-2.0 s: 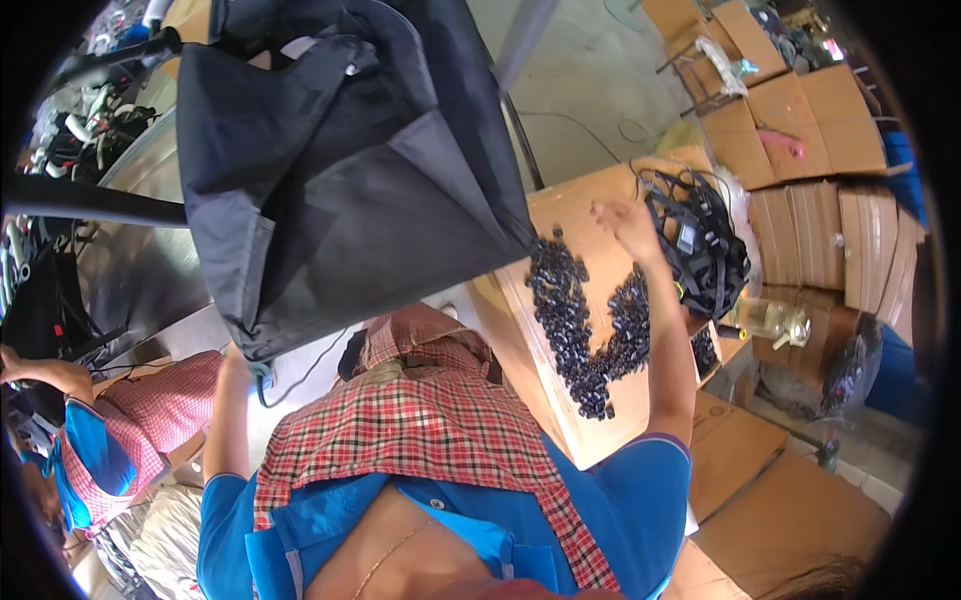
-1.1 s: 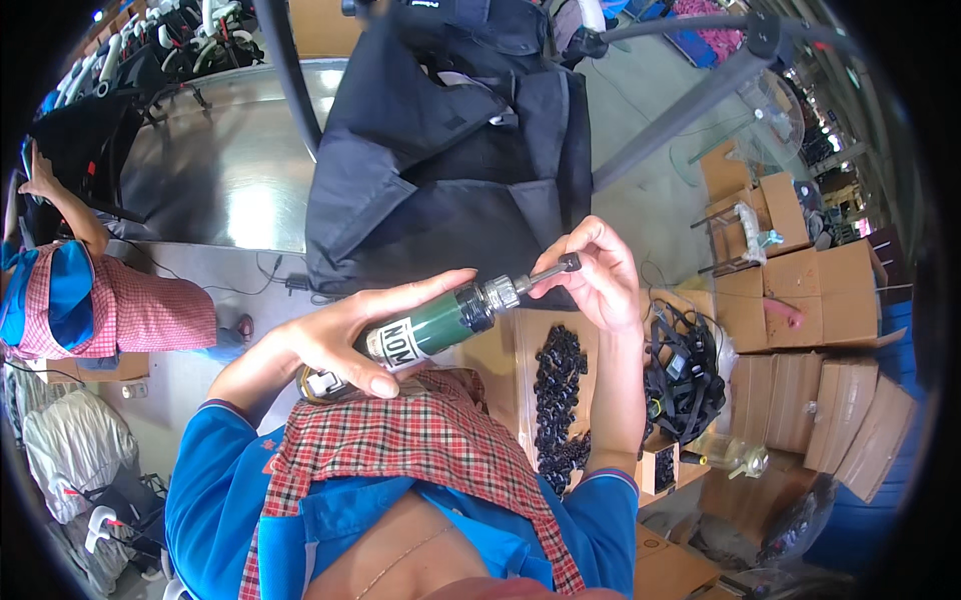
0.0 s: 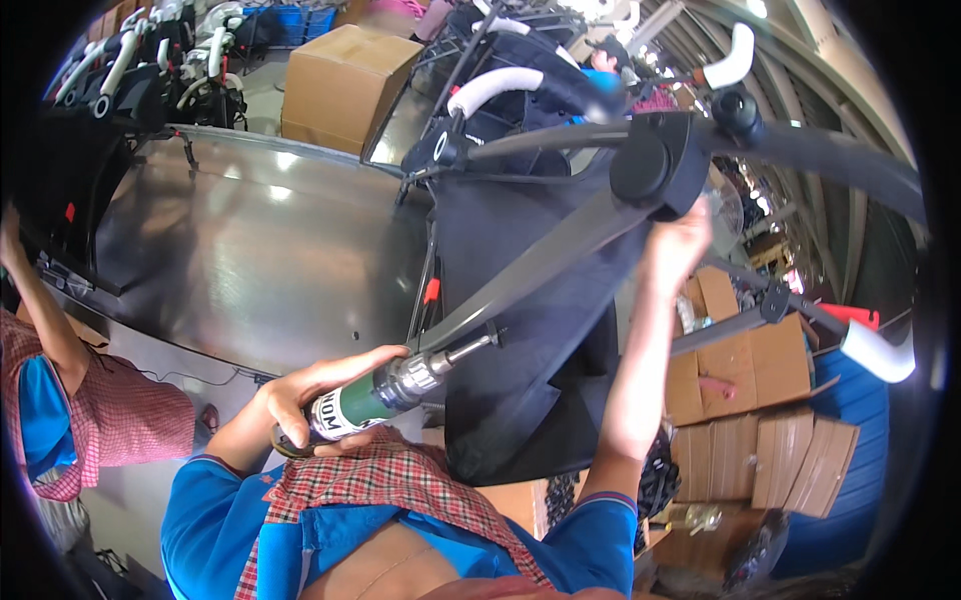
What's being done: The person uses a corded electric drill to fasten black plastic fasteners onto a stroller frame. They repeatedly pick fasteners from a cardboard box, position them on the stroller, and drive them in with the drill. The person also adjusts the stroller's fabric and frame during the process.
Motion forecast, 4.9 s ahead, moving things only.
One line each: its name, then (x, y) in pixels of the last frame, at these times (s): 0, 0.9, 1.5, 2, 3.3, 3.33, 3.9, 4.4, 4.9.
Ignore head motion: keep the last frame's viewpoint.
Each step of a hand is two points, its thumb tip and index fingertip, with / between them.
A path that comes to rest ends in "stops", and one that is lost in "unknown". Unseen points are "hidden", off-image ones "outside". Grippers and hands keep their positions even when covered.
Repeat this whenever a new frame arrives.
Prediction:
green corded electric drill: (365, 400) (423, 309) (459, 327) (481, 327) (319, 413) (322, 410) (345, 393) (354, 388) (418, 446)
black stroller with white bar: (541, 262) (515, 234) (494, 228) (506, 229) (151, 273) stops
black stroller with white bar: (503, 67) (503, 67) (503, 67) (503, 67) (503, 67) (503, 67) (520, 104) (557, 202) (516, 271)
small black plastic fastener: (495, 334) (563, 169) (602, 168) hidden hidden hidden hidden hidden hidden
left hand: (302, 447)/(404, 350) (405, 381)/(460, 228) (422, 370)/(508, 243) (448, 349)/(524, 251) (323, 398)/(326, 392) (325, 397)/(327, 389) (356, 372)/(356, 380) (368, 384)/(367, 376) (427, 445)/(429, 433)
right hand: (650, 190)/(656, 193) (597, 152)/(609, 124) (617, 171)/(617, 125) (620, 191)/(621, 135) (350, 260)/(355, 241) (359, 260)/(367, 241) (487, 158)/(483, 167) (482, 309)/(482, 308) (534, 447)/(546, 435)

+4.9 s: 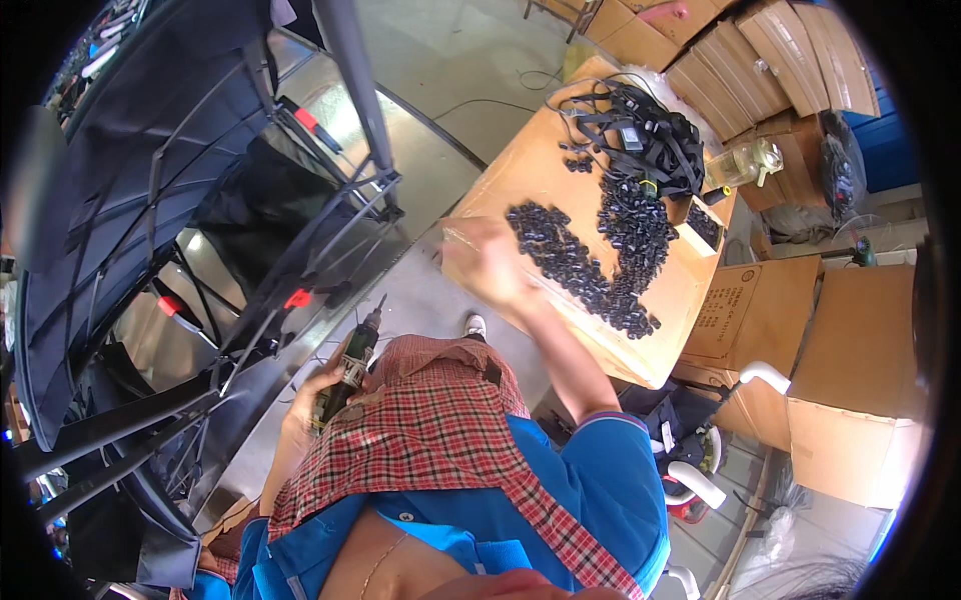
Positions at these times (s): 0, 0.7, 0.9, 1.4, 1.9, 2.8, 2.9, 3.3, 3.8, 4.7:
green corded electric drill: (348, 367) (508, 316) (530, 316) (537, 314) (520, 318) (311, 401) (278, 421) (243, 444) (244, 423) (216, 363)
black stroller with white bar: (195, 210) (195, 210) (195, 210) (195, 210) (195, 210) (195, 210) (195, 210) (210, 151) (184, 171) (184, 175)
small black plastic fastener: hidden hidden hidden hidden hidden (306, 254) (249, 283) (184, 337) (185, 315) (138, 298)
left hand: (341, 368)/(358, 339) (522, 320)/(515, 285) (547, 326)/(533, 278) (561, 332)/(540, 278) (537, 332)/(522, 281) (305, 437)/(308, 330) (268, 463)/(269, 352) (238, 485)/(225, 383) (242, 469)/(229, 363) (210, 356)/(189, 335)
right hand: (450, 254)/(451, 230) (610, 236)/(607, 233) (594, 238)/(584, 239) (585, 246)/(574, 253) (600, 234)/(598, 228) (325, 258)/(306, 247) (267, 265)/(244, 256) (178, 274)/(160, 244) (178, 300)/(183, 262) (173, 272)/(173, 263)

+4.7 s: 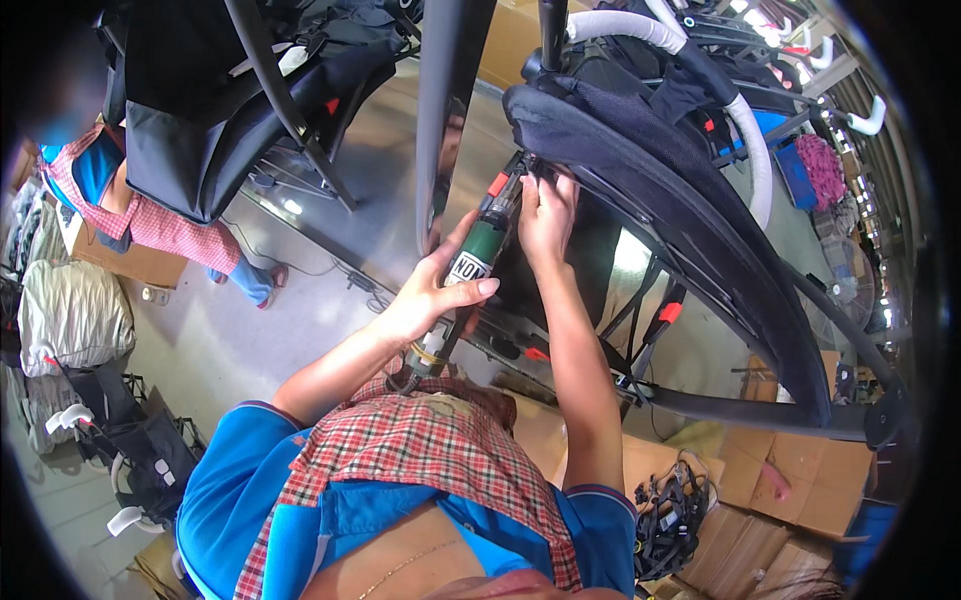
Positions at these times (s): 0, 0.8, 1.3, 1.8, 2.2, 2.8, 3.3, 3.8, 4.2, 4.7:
green corded electric drill: (467, 273) (482, 263) (483, 252) (494, 401) (549, 482) (597, 491) (590, 495) (582, 504) (574, 524) (574, 532)
black stroller with white bar: (631, 195) (626, 197) (625, 209) (619, 238) stops
left hand: (495, 287)/(475, 217) (505, 286)/(485, 214) (499, 268)/(485, 201) (490, 420)/(532, 383) (561, 496)/(571, 471) (628, 501)/(627, 480) (619, 495)/(611, 495) (607, 506)/(608, 495) (596, 537)/(597, 514) (587, 552)/(596, 519)
right hand: (527, 179)/(531, 173) (533, 175)/(530, 185) (533, 173)/(533, 179) (610, 433)/(621, 429) (593, 518)/(594, 518) (600, 507)/(602, 510) (602, 511)/(605, 514) (610, 515)/(612, 508) (614, 523)/(611, 517) (619, 527)/(615, 522)

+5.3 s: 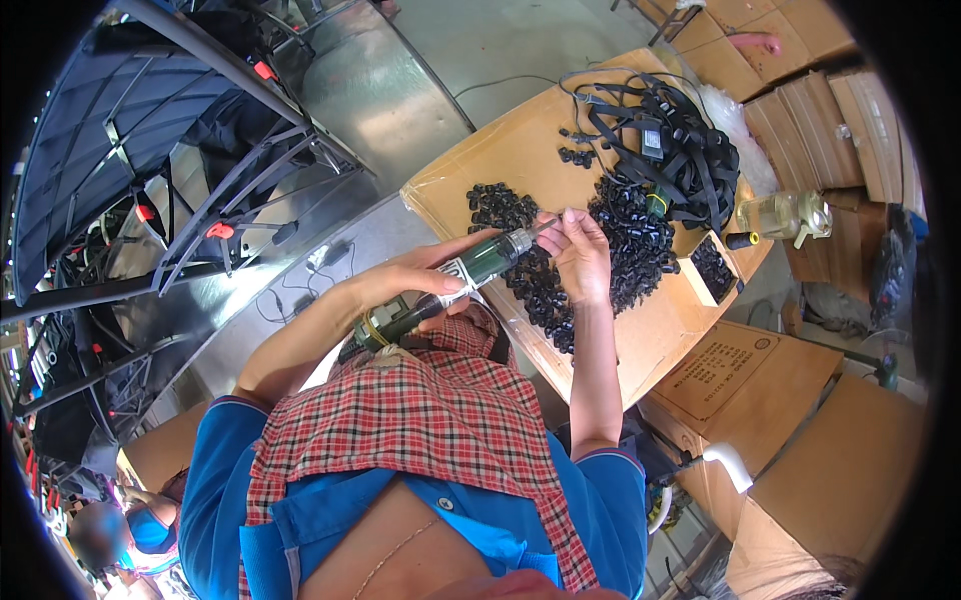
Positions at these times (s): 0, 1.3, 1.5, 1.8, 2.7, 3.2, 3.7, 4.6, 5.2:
green corded electric drill: (451, 282) (381, 200) (357, 198) (340, 209) (248, 267) (196, 270) (182, 282) (236, 165) (245, 159)
black stroller with white bar: (162, 142) (162, 142) (162, 142) (162, 142) (162, 142) (162, 142) (162, 142) (164, 121) (164, 118)
small black plastic fastener: hidden hidden hidden hidden (363, 117) (225, 148) (176, 164) (222, 74) hidden
left hand: (463, 285)/(496, 238) (353, 149)/(436, 148) (322, 147)/(402, 136) (308, 155)/(383, 145) (244, 294)/(285, 190) (175, 304)/(228, 195) (162, 315)/(193, 221) (247, 151)/(234, 124) (257, 147)/(238, 122)
right hand: (571, 212)/(562, 215) (609, 220)/(607, 213) (613, 219)/(608, 209) (616, 216)/(614, 205) (366, 127)/(365, 104) (286, 85)/(283, 63) (275, 35)/(267, 37) (254, 67)/(242, 63) (270, 73)/(258, 62)

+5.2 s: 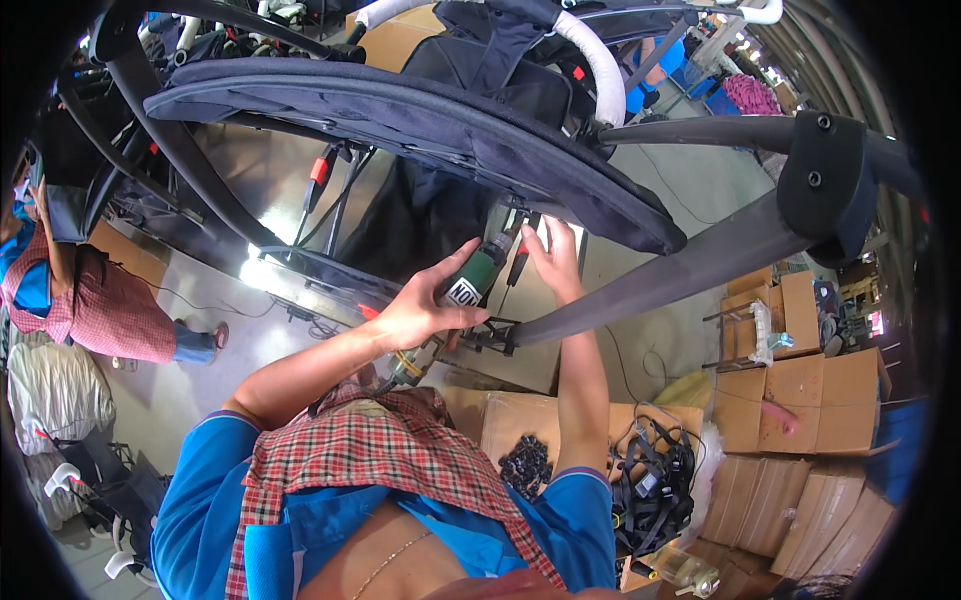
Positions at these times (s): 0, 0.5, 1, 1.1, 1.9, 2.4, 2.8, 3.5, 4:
green corded electric drill: (458, 297) (463, 297) (468, 295) (471, 291) (403, 310) (236, 243) (293, 204) (260, 261) (284, 409)
black stroller with white bar: (451, 165) (450, 157) (444, 156) (441, 153) (442, 158) (439, 156) (439, 151) (429, 253) (405, 272)
left hand: (484, 319)/(478, 248) (483, 319)/(478, 245) (486, 314)/(483, 246) (488, 310)/(484, 243) (421, 311)/(451, 250) (254, 202)/(260, 176) (342, 163)/(341, 189) (295, 224)/(310, 212) (303, 393)/(308, 403)
right hand: (525, 227)/(528, 204) (531, 215)/(536, 202) (535, 209)/(536, 204) (535, 209)/(537, 205) (552, 222)/(558, 203) (532, 244)/(531, 236) (546, 236)/(540, 242) (535, 276)/(530, 272) (574, 481)/(576, 475)

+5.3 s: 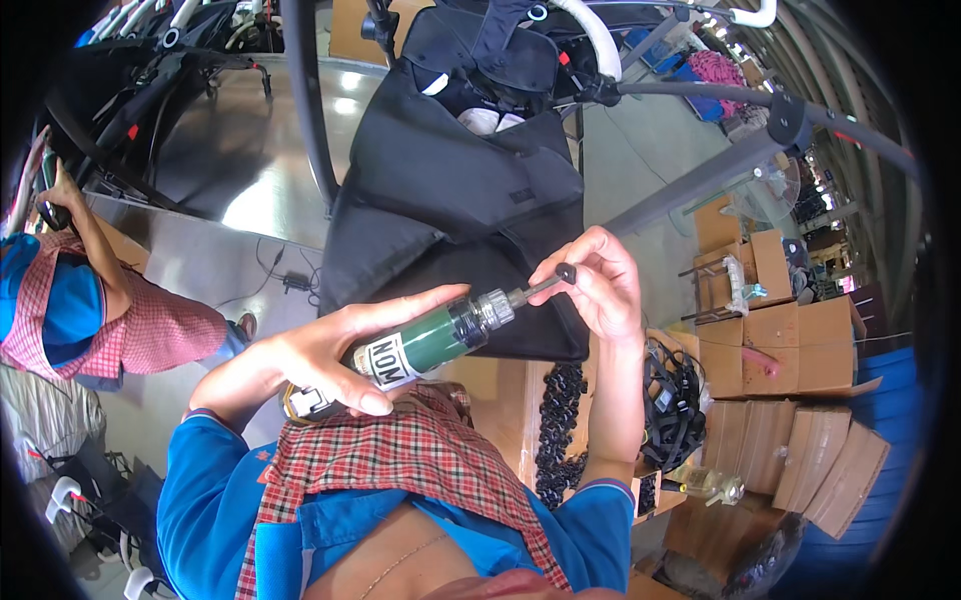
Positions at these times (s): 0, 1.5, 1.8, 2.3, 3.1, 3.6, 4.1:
green corded electric drill: (399, 354) (213, 176) (217, 149) (238, 103) (250, 132) (300, 353) (282, 320)
black stroller with white bar: (466, 180) (358, 32) (324, 29) (342, 27) (391, 80) (457, 161) (258, 110)
small black plastic fastener: (566, 273) (309, 53) (317, 9) outside hidden hidden hidden
left hand: (389, 418)/(457, 293) (169, 204)/(277, 123) (177, 179)/(279, 89) (200, 135)/(309, 36) (215, 130)/(288, 85) (289, 321)/(304, 336) (276, 280)/(295, 295)
right hand: (577, 266)/(569, 263) outside outside outside (585, 9)/outside (542, 189)/(532, 186) (333, 111)/(342, 109)

